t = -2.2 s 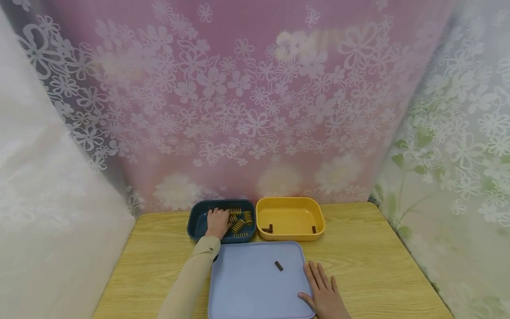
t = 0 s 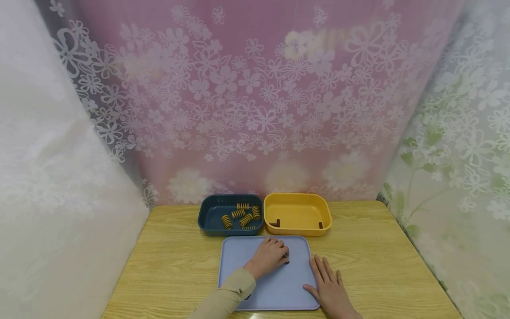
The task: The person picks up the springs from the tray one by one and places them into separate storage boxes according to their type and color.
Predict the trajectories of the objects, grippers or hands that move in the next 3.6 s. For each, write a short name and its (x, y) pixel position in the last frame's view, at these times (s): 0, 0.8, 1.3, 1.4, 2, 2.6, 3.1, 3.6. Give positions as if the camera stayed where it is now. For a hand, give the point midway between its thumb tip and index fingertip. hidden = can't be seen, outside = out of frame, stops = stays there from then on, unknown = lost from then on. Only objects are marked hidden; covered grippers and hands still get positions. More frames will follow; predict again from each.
small brown spring: (286, 261) (284, 255) (283, 247) (282, 243) (284, 222) (286, 218) (287, 224) (285, 225)
left hand: (293, 257) (290, 253) (288, 245) (289, 242) (290, 222) (292, 219) (293, 224) (290, 215)

